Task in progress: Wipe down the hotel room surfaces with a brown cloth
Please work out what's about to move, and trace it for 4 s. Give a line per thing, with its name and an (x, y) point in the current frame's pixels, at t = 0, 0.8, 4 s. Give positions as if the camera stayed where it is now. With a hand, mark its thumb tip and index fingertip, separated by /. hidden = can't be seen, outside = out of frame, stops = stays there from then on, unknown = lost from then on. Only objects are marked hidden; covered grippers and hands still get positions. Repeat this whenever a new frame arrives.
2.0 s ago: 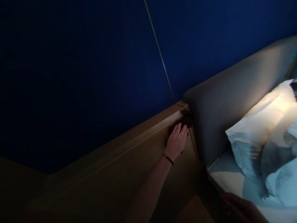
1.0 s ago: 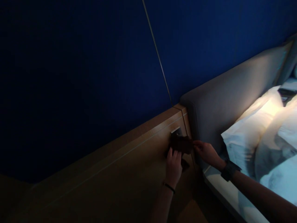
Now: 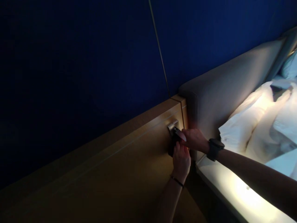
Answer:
brown cloth: (174, 146) (142, 119) hidden
left hand: (183, 151)/(183, 144) (148, 124)/(117, 104) unknown
right hand: (182, 140)/(184, 137) (175, 143)/(176, 137) unknown

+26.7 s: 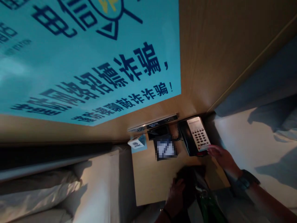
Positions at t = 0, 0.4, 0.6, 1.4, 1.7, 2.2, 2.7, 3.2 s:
brown cloth: (189, 181) (157, 173) (157, 174) (145, 163) (147, 144) (146, 149) (154, 142) (154, 141)
black remote control: (156, 131) (156, 131) (156, 131) (156, 131) (160, 133) (168, 136) (180, 140) (171, 141)
left hand: (175, 191)/(181, 186) (153, 191)/(153, 175) (152, 191)/(155, 173) (138, 174)/(142, 159) (141, 157)/(146, 144) (140, 159)/(142, 142) (148, 148)/(151, 137) (150, 145)/(154, 135)
right hand: (210, 148)/(207, 148) (180, 157)/(176, 154) (172, 161)/(168, 157) (171, 160)/(166, 153) (160, 143)/(157, 135) (152, 140)/(148, 137) (180, 148)/(182, 147) (175, 147)/(175, 141)

